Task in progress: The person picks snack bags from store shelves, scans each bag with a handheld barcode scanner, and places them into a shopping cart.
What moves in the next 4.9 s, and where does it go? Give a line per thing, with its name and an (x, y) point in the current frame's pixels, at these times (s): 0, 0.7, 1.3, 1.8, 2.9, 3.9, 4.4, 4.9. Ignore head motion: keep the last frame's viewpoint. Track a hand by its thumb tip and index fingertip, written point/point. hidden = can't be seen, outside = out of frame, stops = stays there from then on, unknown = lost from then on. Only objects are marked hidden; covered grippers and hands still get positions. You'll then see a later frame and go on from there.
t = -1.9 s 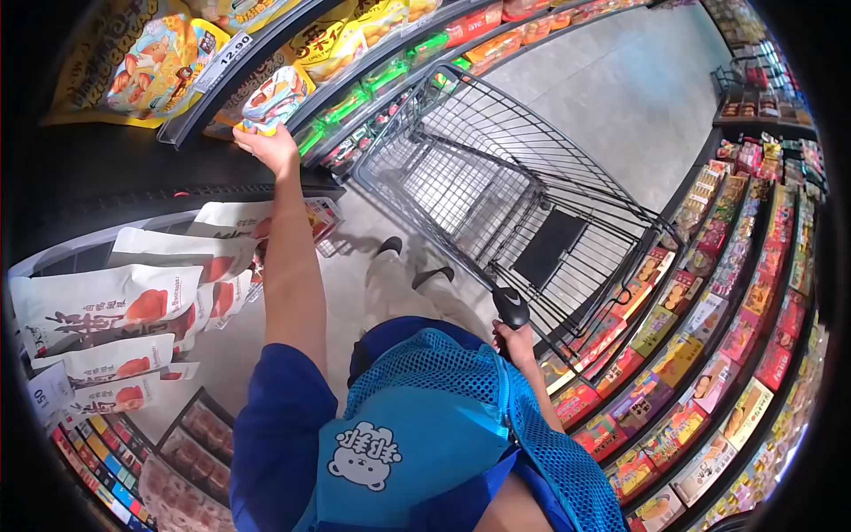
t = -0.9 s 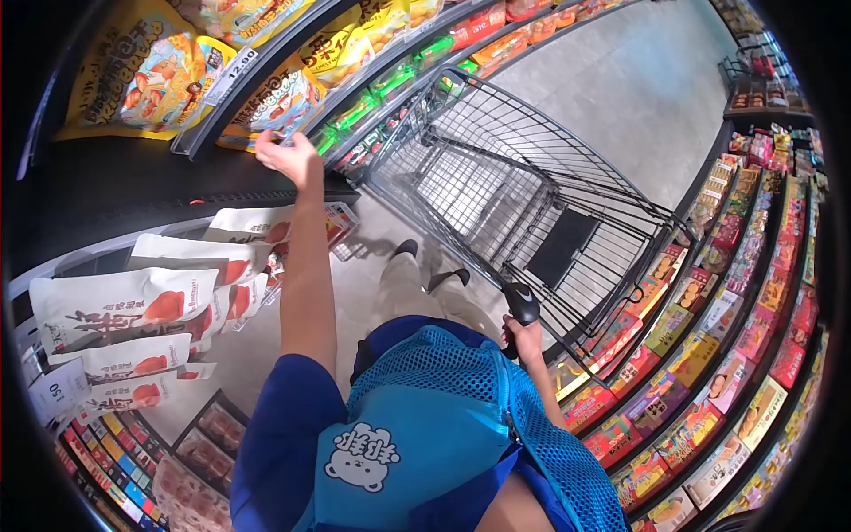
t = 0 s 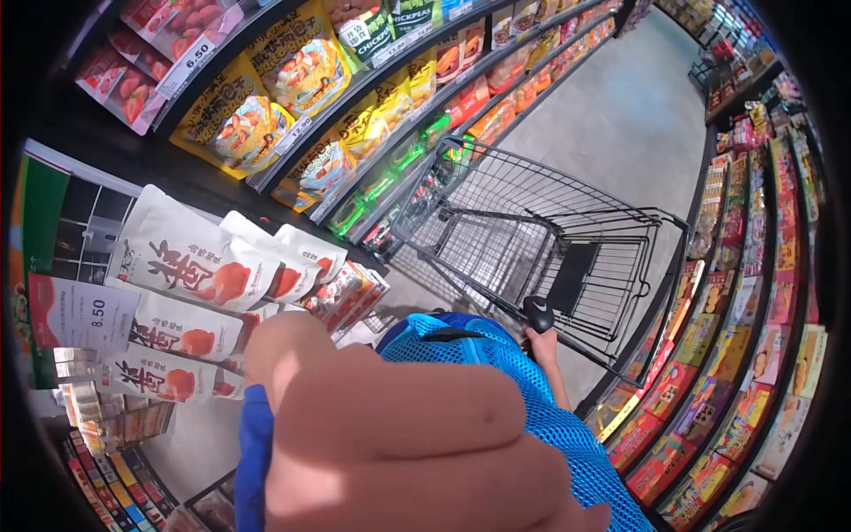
black handheld barcode scanner: (539, 314) (530, 310) (560, 285) (580, 257) (584, 254) (677, 250) (661, 229) (642, 212)
black wire shopping cart: (543, 250) (543, 245) (565, 226) (575, 204) (602, 204) stops
yellow bread crisp bag: (234, 122) (234, 122) (234, 122) (234, 122) (245, 128) (633, 209) (565, 209) (545, 140)
left hand: (482, 461)/(521, 443) (453, 287)/(454, 261) (484, 265)/(479, 240) (473, 194)/(459, 176) (249, 139)/(252, 127) (638, 133)/(640, 144) (577, 204)/(574, 199) (565, 147)/(556, 138)
right hand: (525, 329)/(526, 332) (519, 327)/(535, 316) (549, 301)/(560, 295) (575, 274)/(580, 261) (580, 271)/(584, 264) (664, 264)/(658, 242) (643, 242)/(646, 218) (624, 224)/(627, 219)

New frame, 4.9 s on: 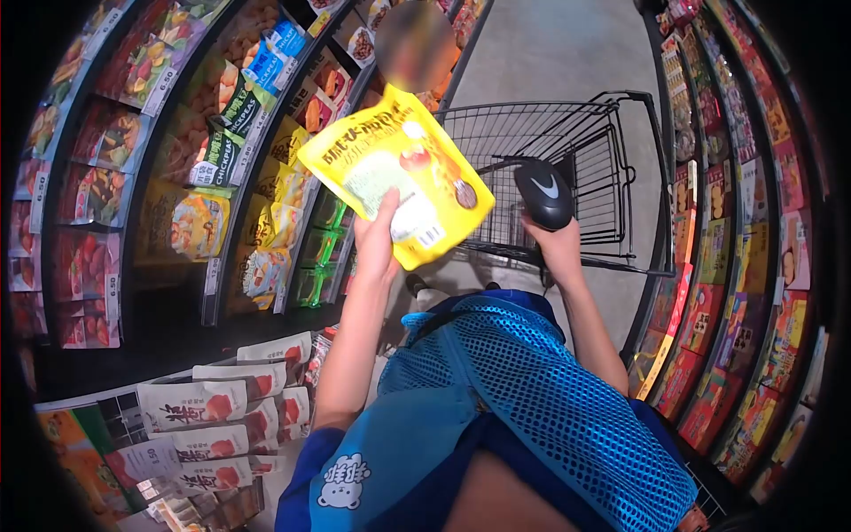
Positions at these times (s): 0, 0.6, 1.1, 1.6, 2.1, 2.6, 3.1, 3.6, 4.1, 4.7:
black handheld barcode scanner: (544, 196) (461, 225) (480, 239) (548, 285) (556, 288) (490, 249) (503, 249) (496, 251) (460, 228) (486, 220)
yellow bread crisp bag: (396, 176) (367, 147) (361, 151) (433, 194) (505, 212) stops
yellow bread crisp bag: (189, 223) (189, 223) (189, 223) (189, 223) (189, 223) (189, 223) (176, 234) (173, 259) (325, 271) (411, 239)
left hand: (394, 192)/(392, 179) (376, 165)/(359, 152) (371, 169)/(354, 157) (443, 193)/(434, 188) (462, 217)/(457, 202) (208, 250)/(191, 261) (186, 249)/(176, 252) (155, 300)/(159, 299) (340, 216)/(360, 208) (379, 252)/(398, 243)
right hand: (523, 224)/(528, 213) (460, 258)/(463, 252) (477, 274)/(479, 267) (539, 311)/(544, 300) (546, 311)/(552, 302) (491, 276)/(494, 266) (501, 274)/(506, 266) (495, 277)/(501, 265) (448, 267)/(448, 228) (473, 250)/(478, 229)

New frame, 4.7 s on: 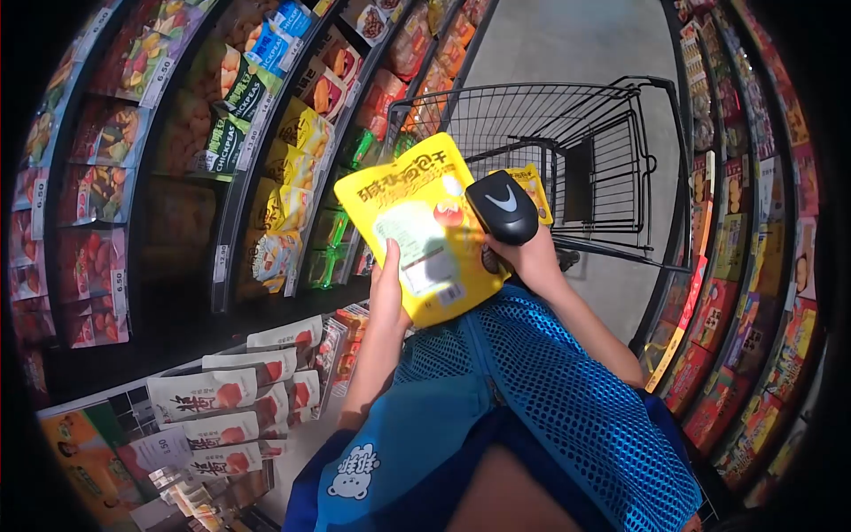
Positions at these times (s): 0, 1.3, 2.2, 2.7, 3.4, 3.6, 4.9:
black handheld barcode scanner: (503, 209) (469, 209) (589, 284) (539, 242) (545, 147) (545, 120) (540, 98)
black wire shopping cart: (548, 170) (548, 170) (548, 170) (537, 176) (561, 118) (565, 98) (568, 80)
yellow bread crisp bag: (423, 230) (360, 112) (516, 168) (553, 87) stops
left hand: (389, 241)/(410, 230) (330, 141)/(346, 121) (488, 155)/(482, 154) (467, 229)/(460, 216) (481, 128)/(471, 124) (485, 96)/(478, 95) (212, 162)/(198, 171)
right hand: (488, 241)/(494, 218) (467, 249)/(470, 235) (572, 303)/(579, 298) (542, 266)/(549, 240) (548, 167)/(552, 148) (546, 137)/(553, 119) (544, 116)/(544, 92)

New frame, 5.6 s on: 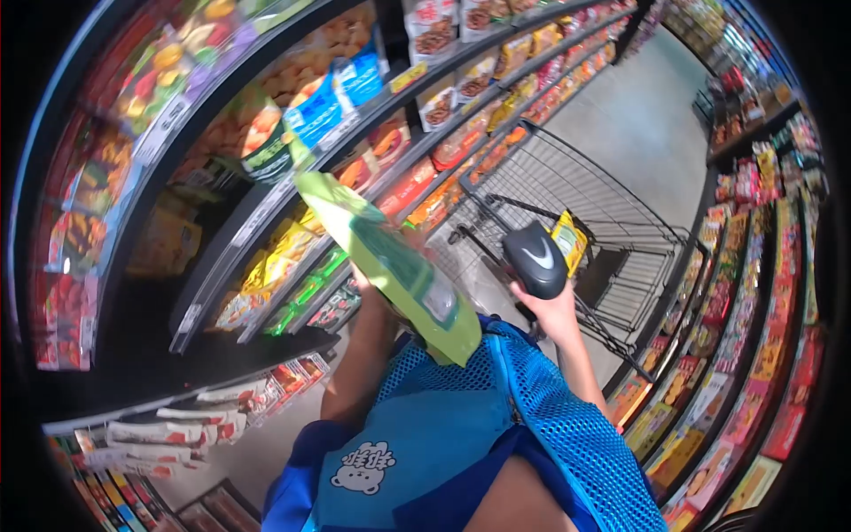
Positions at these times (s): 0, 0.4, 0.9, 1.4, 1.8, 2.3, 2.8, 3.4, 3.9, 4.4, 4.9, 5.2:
black handheld barcode scanner: (535, 261) (551, 268) (560, 269) (634, 258) (597, 252) (622, 248) (615, 362) (610, 320) (586, 280) (559, 259) (555, 228) (555, 173)
green chickpea bag: (388, 263) (449, 275) (500, 228) (523, 169) (522, 135) (514, 135) (551, 229) (579, 242) stops
green chickpea bag: (262, 144) (262, 144) (262, 144) (262, 144) (262, 144) (262, 144) (262, 144) (262, 144) (249, 145) (248, 157) (344, 176) (465, 182)
left hand: (370, 232)/(395, 222) (474, 249)/(475, 236) (522, 266)/(523, 249) (537, 199)/(537, 184) (538, 170)/(533, 154) (530, 174)/(525, 157) (573, 236)/(567, 231) (527, 234)/(521, 219) (261, 136)/(218, 152) (262, 151)/(231, 147) (314, 148)/(313, 118) (484, 154)/(496, 146)
right hand: (512, 290)/(519, 268) (533, 299)/(535, 261) (552, 292)/(567, 258) (617, 274)/(616, 269) (588, 273)/(583, 270) (608, 274)/(608, 273) (603, 374)/(605, 372) (602, 336)/(603, 335) (579, 298)/(581, 297) (555, 278)/(556, 276) (546, 248)/(547, 244) (543, 196)/(541, 169)

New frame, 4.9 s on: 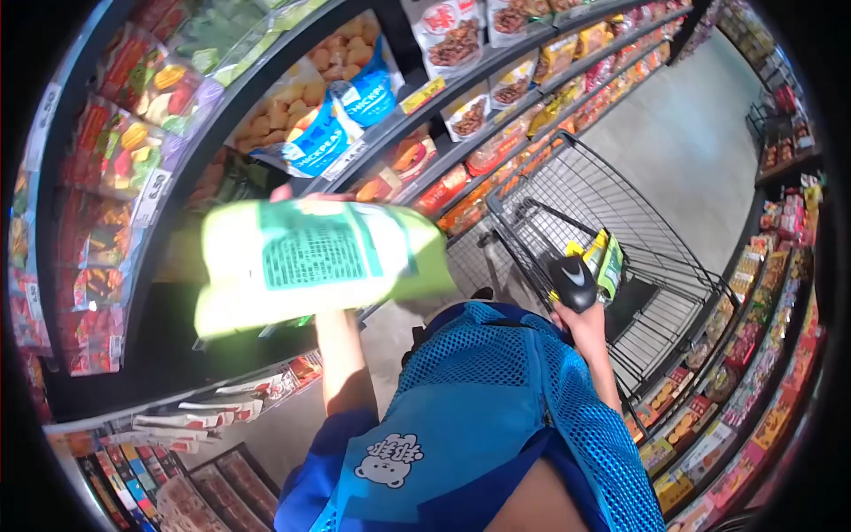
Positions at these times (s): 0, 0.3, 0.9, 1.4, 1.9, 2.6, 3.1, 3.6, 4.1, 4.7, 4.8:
black handheld barcode scanner: (572, 283) (571, 247) (620, 261) (605, 266) (624, 262) (606, 412) (612, 350) (586, 309) (579, 315) (529, 249) (515, 253)
green chickpea bag: (319, 261) (469, 242) (551, 195) (560, 143) (571, 150) (619, 274) (602, 288) stops
blue and white chickpea bag: (299, 129) (299, 129) (299, 129) (299, 129) (299, 129) (299, 129) (299, 129) (299, 129) (296, 163) (418, 284) (413, 283)
left hand: (280, 242)/(289, 186) (489, 218)/(511, 198) (535, 207)/(535, 197) (542, 157)/(541, 146) (554, 165)/(552, 153) (612, 277)/(607, 265) (547, 279)/(547, 269) (289, 150)/(247, 159) (305, 180)/(277, 175) (397, 253)/(424, 241) (405, 246)/(425, 237)
right hand: (558, 304)/(561, 299) (549, 276)/(556, 240) (595, 281)/(605, 267) (590, 283)/(585, 282) (601, 289)/(602, 287) (589, 417)/(593, 416) (602, 366)/(611, 355) (579, 329)/(585, 318) (569, 333)/(575, 322) (511, 279)/(506, 245) (503, 285)/(494, 247)

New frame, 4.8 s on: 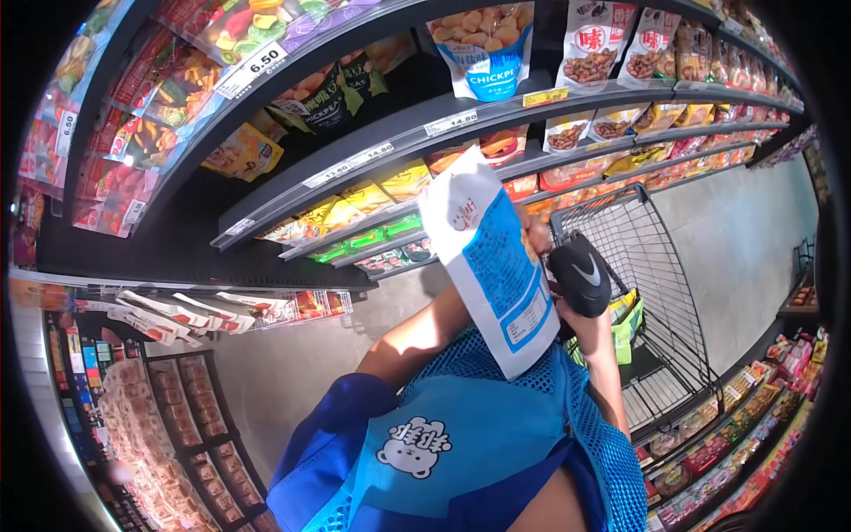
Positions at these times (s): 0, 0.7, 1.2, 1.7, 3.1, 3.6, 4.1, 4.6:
black handheld barcode scanner: (580, 275) (608, 287) (634, 307) (580, 278) (568, 446) (592, 351) (583, 331) (608, 276)
blue and white chickpea bag: (489, 263) (527, 241) (496, 166) (493, 163) (611, 282) (603, 267) stops
blue and white chickpea bag: (484, 52) (484, 52) (484, 52) (484, 52) (484, 52) (484, 52) (505, 105) (439, 193)
left hand: (502, 226)/(522, 226) (519, 261)/(530, 246) (479, 185)/(476, 168) (481, 184)/(475, 162) (601, 272)/(597, 258) (488, 89)/(447, 64) (479, 112)/(469, 83) (482, 140)/(499, 154)
right hand: (557, 300)/(564, 261) (584, 304)/(593, 290) (616, 322)/(615, 316) (565, 309)/(565, 305) (548, 444)/(548, 445) (571, 360)/(573, 360) (564, 342)/(571, 338) (580, 286)/(589, 271)

